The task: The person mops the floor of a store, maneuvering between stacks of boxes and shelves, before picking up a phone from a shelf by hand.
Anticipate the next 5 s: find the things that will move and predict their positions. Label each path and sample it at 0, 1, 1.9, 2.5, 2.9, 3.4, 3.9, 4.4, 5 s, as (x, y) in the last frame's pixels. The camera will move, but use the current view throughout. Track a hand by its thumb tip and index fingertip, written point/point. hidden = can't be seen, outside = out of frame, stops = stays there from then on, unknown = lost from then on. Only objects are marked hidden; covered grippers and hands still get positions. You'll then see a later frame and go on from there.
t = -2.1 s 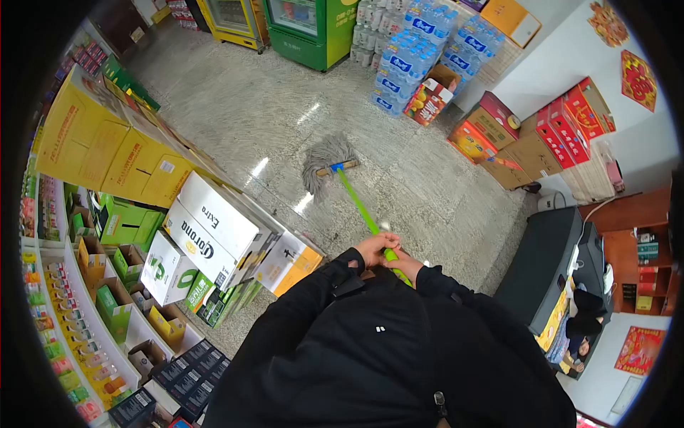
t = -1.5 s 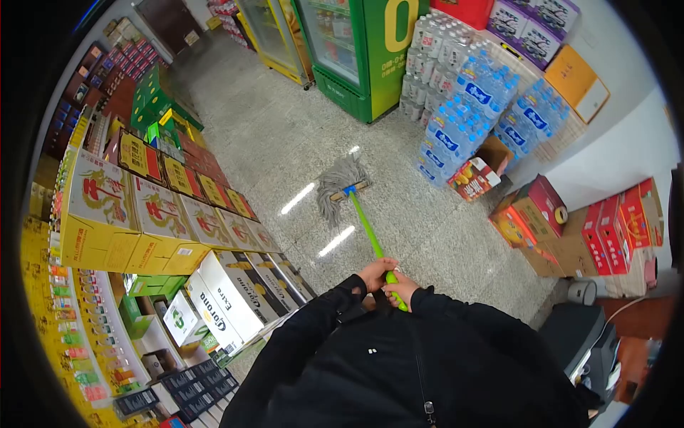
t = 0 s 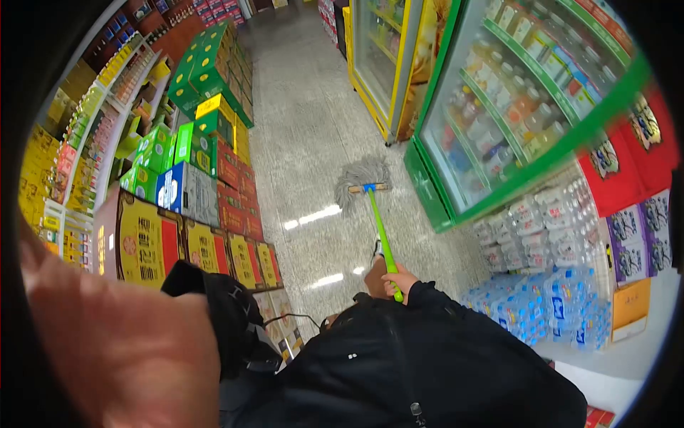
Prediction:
string mop with green handle: (379, 224) (347, 83) (320, 35) (306, 15) (293, 7) (292, 2) outside outside outside
right hand: (384, 278)/(387, 263) (360, 112)/(362, 110) (318, 46)/(320, 46) (306, 24)/(306, 27) (292, 9)/(292, 10) (287, 10)/(287, 10) outside outside outside

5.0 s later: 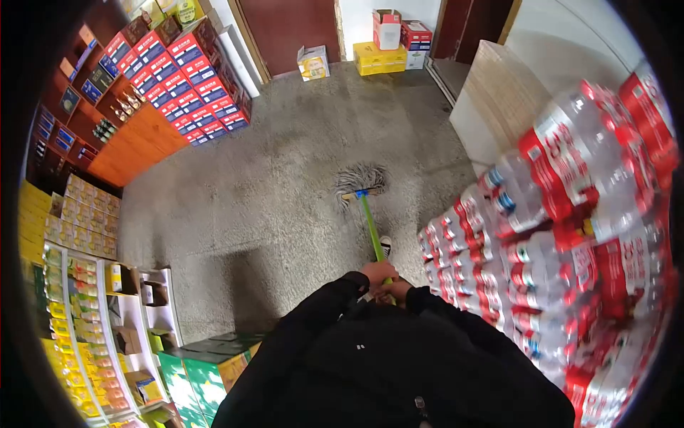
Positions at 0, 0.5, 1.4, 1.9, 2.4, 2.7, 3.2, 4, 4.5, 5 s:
string mop with green handle: (371, 223) (364, 133) (306, 67) (286, 42) (281, 36) (279, 43) (269, 89) (312, 103) (332, 129) (321, 204)
left hand: (390, 281)/(391, 281) (376, 182)/(385, 175) (325, 90)/(328, 88) (300, 51)/(301, 50) (299, 45)/(301, 43) (309, 45)/(309, 45) (306, 63)/(302, 65) (321, 88)/(320, 97) (358, 98)/(358, 105) outside
right hand: (374, 290)/(375, 291) (369, 183)/(369, 184) (315, 78)/(316, 81) (296, 52)/(299, 50) (299, 37)/(303, 37) (312, 25)/(316, 28) (313, 41)/(317, 42) (309, 74)/(308, 73) (321, 99)/(318, 107) (314, 162)/(313, 162)

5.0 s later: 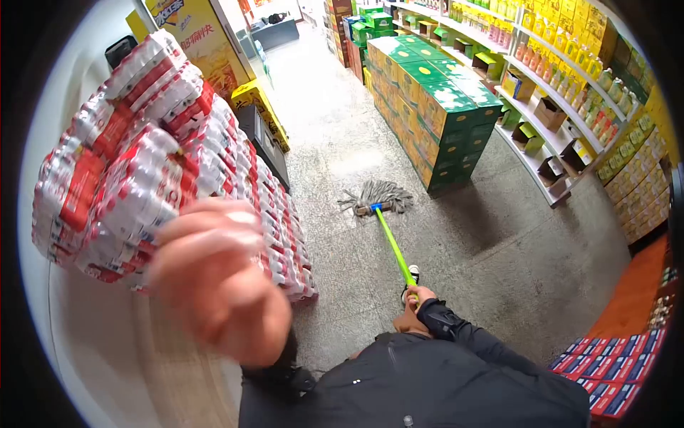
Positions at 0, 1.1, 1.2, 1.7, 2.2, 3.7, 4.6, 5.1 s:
string mop with green handle: (390, 236) (361, 97) (356, 90) (346, 69) (345, 52) (315, 29) (295, 26) (292, 24)
left hand: (247, 283)/(226, 228) outside outside outside (340, 19)/(338, 15) (321, 32)/(323, 32) (303, 28)/(305, 27) (296, 27)/(298, 27)
right hand: (411, 286)/(412, 288) (386, 110)/(385, 110) (381, 102)/(382, 102) (363, 78)/(364, 79) (350, 58)/(352, 59) (316, 32)/(317, 32) (298, 27)/(299, 27) (291, 26)/(291, 25)

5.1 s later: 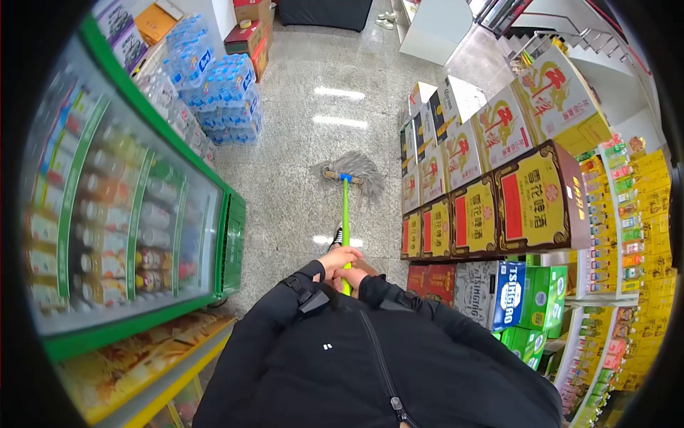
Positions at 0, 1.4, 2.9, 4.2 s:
string mop with green handle: (346, 212) (362, 38) (434, 13) (487, 30)
left hand: (355, 260)/(361, 257) (362, 59)/(368, 60) (432, 20)/(432, 21) (483, 33)/(484, 35)
right hand: (332, 273)/(336, 276) (349, 47)/(350, 47) (428, 11)/(428, 11) (482, 28)/(481, 29)

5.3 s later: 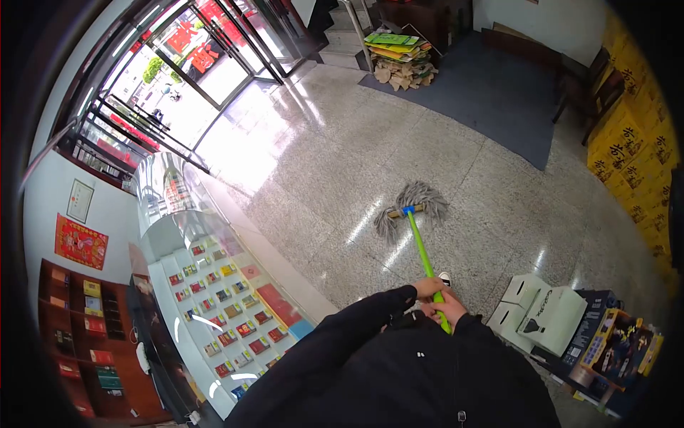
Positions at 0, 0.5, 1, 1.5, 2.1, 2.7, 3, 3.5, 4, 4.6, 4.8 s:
string mop with green handle: (420, 243) (404, 164) (350, 109) (322, 81) (298, 65) (270, 69) (259, 68) (243, 67) (237, 75) (213, 78) (207, 77)
left hand: (444, 285)/(441, 290) (437, 205)/(436, 209) (384, 125)/(384, 135) (344, 87)/(348, 91) (320, 67)/(322, 71) (288, 63)/(289, 65) (274, 63)/(274, 67) (258, 64)/(257, 69) (250, 69)/(249, 75) (225, 72)/(225, 74) (217, 74)/(218, 75)
right hand: (432, 307)/(433, 297) (427, 208)/(425, 202) (371, 128)/(371, 126) (335, 90)/(334, 90) (312, 64)/(312, 66) (284, 61)/(285, 63) (269, 61)/(270, 63) (251, 56)/(252, 59) (249, 56)/(250, 58) (229, 61)/(230, 62) (227, 61)/(229, 62)

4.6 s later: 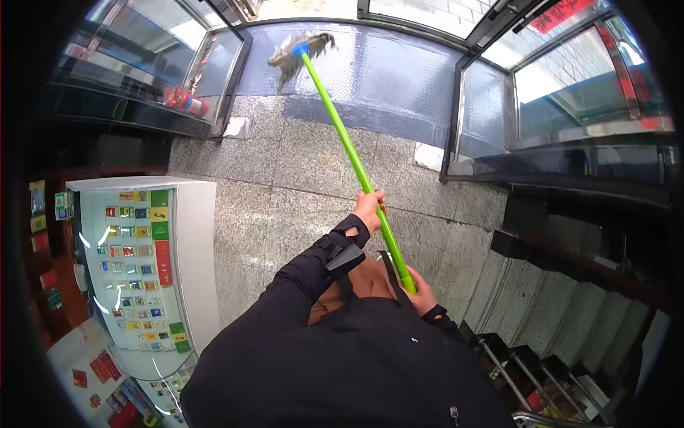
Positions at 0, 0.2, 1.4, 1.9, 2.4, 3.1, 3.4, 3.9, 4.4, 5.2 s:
string mop with green handle: (343, 134) (336, 97) (372, 226) (338, 243) (249, 293) (218, 338) (178, 345) (190, 328) (194, 378) (206, 417)
left hand: (383, 193)/(376, 195) (373, 137)/(370, 143) (435, 225)/(433, 226) (400, 234)/(383, 225) (281, 267)/(273, 259) (234, 295)/(232, 293) (188, 302)/(185, 302) (184, 292)/(183, 287) (187, 405)/(187, 404) outside
right hand: (402, 286)/(407, 267) (406, 268)/(411, 260) (511, 276)/(506, 258) (453, 289)/(443, 265) (306, 322)/(287, 303) (214, 308)/(208, 308) (152, 296)/(153, 295) (174, 294)/(175, 286) (180, 358)/(179, 353) (199, 407)/(199, 404)

